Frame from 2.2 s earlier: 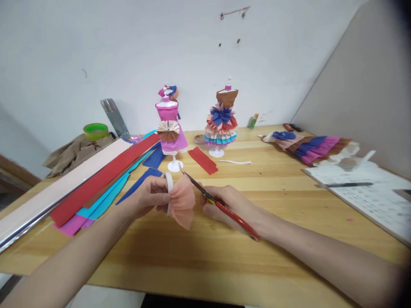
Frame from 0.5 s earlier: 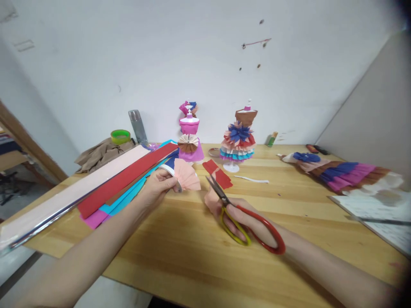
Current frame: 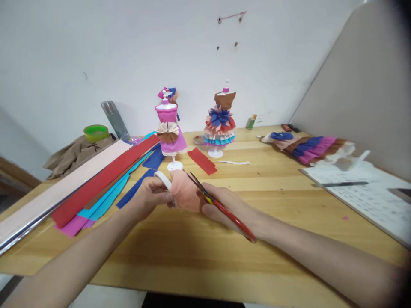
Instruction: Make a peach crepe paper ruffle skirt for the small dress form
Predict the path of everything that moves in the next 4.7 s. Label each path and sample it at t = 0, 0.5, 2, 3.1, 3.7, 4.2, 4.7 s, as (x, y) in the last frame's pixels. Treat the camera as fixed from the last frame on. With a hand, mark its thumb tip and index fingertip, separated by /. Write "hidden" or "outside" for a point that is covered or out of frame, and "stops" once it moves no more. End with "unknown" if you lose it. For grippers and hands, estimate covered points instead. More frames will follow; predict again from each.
pleated peach crepe paper ruffle: (185, 191) (187, 193) (180, 194) (173, 175) (183, 181) (184, 184) (186, 187)
white tape roll: (164, 181) (167, 184) (162, 179) (156, 174) (165, 182) (163, 180) (163, 180)
left hand: (175, 198)/(174, 197) (177, 202)/(176, 201) (168, 193)/(171, 195) (166, 179)/(168, 182) (175, 185)/(177, 189) (179, 191)/(177, 192) (183, 196)/(177, 193)
right hand: (200, 207)/(200, 204) (199, 209)/(194, 203) (202, 198)/(212, 208) (200, 199)/(203, 196) (197, 202)/(197, 199) (198, 202)/(204, 200) (201, 201)/(199, 198)

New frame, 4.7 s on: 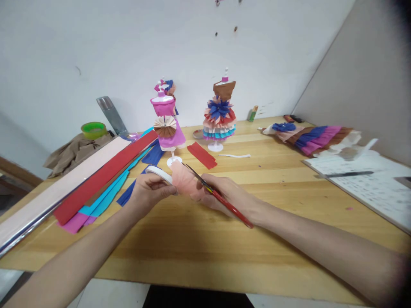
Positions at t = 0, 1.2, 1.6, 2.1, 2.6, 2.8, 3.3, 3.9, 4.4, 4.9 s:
red and yellow handled scissors: (211, 190) (212, 190) (214, 190) (218, 179) (214, 186) (212, 190) stops
pleated peach crepe paper ruffle: (185, 181) (185, 180) (185, 181) (168, 167) (165, 164) (174, 171) stops
white tape roll: (161, 175) (161, 176) (160, 176) (160, 176) (157, 172) (155, 170) stops
left hand: (181, 191)/(176, 188) (178, 190)/(176, 190) (178, 189)/(176, 189) (161, 166)/(163, 173) (158, 168)/(160, 171) (165, 174)/(168, 175) (169, 176)/(167, 180) stops
right hand: (200, 195)/(198, 192) (198, 195)/(202, 194) (198, 193)/(204, 197) (203, 179)/(205, 189) (200, 189)/(201, 196) (198, 196)/(199, 199) (199, 195)/(198, 196) (199, 195)/(197, 196) (199, 196)/(199, 198) (199, 195)/(201, 200)

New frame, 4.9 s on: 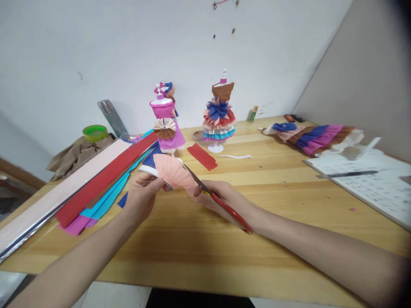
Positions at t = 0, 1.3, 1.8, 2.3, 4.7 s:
red and yellow handled scissors: (211, 193) (223, 167) (213, 192) (212, 193) (242, 181)
pleated peach crepe paper ruffle: (173, 171) (165, 165) (171, 169) (172, 169) (162, 173)
left hand: (168, 179)/(166, 182) (157, 164)/(159, 171) (165, 177)/(165, 180) (166, 177)/(165, 181) (159, 164)/(158, 179)
right hand: (199, 197)/(201, 202) (210, 171)/(217, 177) (197, 195)/(205, 202) (198, 197)/(210, 203) (248, 186)/(237, 174)

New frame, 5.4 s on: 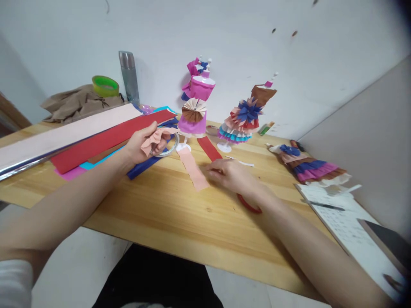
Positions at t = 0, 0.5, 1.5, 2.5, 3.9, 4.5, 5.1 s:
pleated peach crepe paper ruffle: (152, 141) (171, 155) hidden (176, 185) (178, 190) (177, 190) (179, 186)
white tape roll: (167, 143) (178, 143) hidden (189, 171) (191, 175) (192, 176) (194, 172)
short peach crepe paper strip: (193, 169) (196, 189) (200, 201) (214, 186) (200, 189) (197, 191) (198, 186)
left hand: (164, 122)/(171, 139) (175, 148)/(168, 153) unknown
right hand: (211, 173)/(206, 175) (194, 185)/(189, 188) (201, 194)/(199, 192) (197, 182)/(202, 181) (192, 183)/(202, 186) (193, 181)/(205, 186) (196, 177)/(205, 182)

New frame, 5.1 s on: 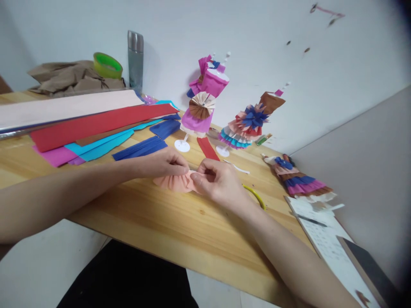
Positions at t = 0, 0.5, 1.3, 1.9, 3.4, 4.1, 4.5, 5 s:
pleated peach crepe paper ruffle: (175, 182) (175, 183) (172, 176) (174, 174) (183, 177) (181, 179) (181, 180) (178, 184)
white tape roll: (192, 169) hidden hidden hidden (187, 157) (188, 160) (189, 160) (188, 165)
short peach crepe paper strip: (195, 186) (195, 185) (191, 175) (197, 173) (194, 180) (193, 179) (195, 178) (212, 198)
left hand: (185, 173)/(177, 180) (189, 175)/(175, 181) (185, 168)/(178, 174) (183, 164)/(174, 169) (182, 165)/(172, 173) (187, 168)/(176, 177) (191, 170)/(180, 180) (191, 172)/(179, 182)
right hand: (194, 175)/(203, 182) (194, 178)/(203, 184) (191, 177)/(189, 172) (208, 165)/(204, 163) (190, 177)/(198, 183) (191, 173)/(194, 180) (191, 171)/(200, 177) (182, 173)/(201, 177)

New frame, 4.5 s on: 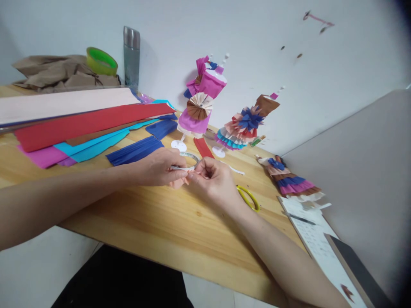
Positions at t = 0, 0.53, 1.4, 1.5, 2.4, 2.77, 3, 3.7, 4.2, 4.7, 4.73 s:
pleated peach crepe paper ruffle: (179, 181) (175, 186) (178, 179) (178, 178) (182, 179) (180, 181) (180, 181) (182, 181) (182, 183) (193, 148) (194, 146)
white tape roll: (187, 162) (186, 167) (187, 159) (187, 159) (188, 159) (187, 158) (187, 158) (190, 160) (188, 162) (206, 143) (207, 142)
short peach crepe paper strip: (192, 180) (209, 200) (206, 197) (207, 196) (197, 179) (203, 194) (204, 194) (211, 198) (208, 199) (212, 177) (213, 177)
left hand: (188, 172)/(177, 182) (188, 174)/(177, 183) (190, 167)/(183, 177) (190, 167)/(184, 176) (188, 169)/(181, 177) (184, 168)/(176, 177) (185, 168)/(177, 177) (188, 171)/(186, 180) (189, 174)/(181, 183) (188, 156)/(177, 162) (188, 160)/(176, 167)
right hand: (188, 173)/(197, 178) (180, 175)/(199, 178) (190, 171)/(196, 179) (191, 170)/(196, 179) (194, 173)/(198, 178) (189, 172)/(195, 181) (189, 173)/(194, 182) (192, 172)/(199, 177) (193, 176)/(189, 175) (204, 155)/(205, 158) (205, 155)/(206, 158)

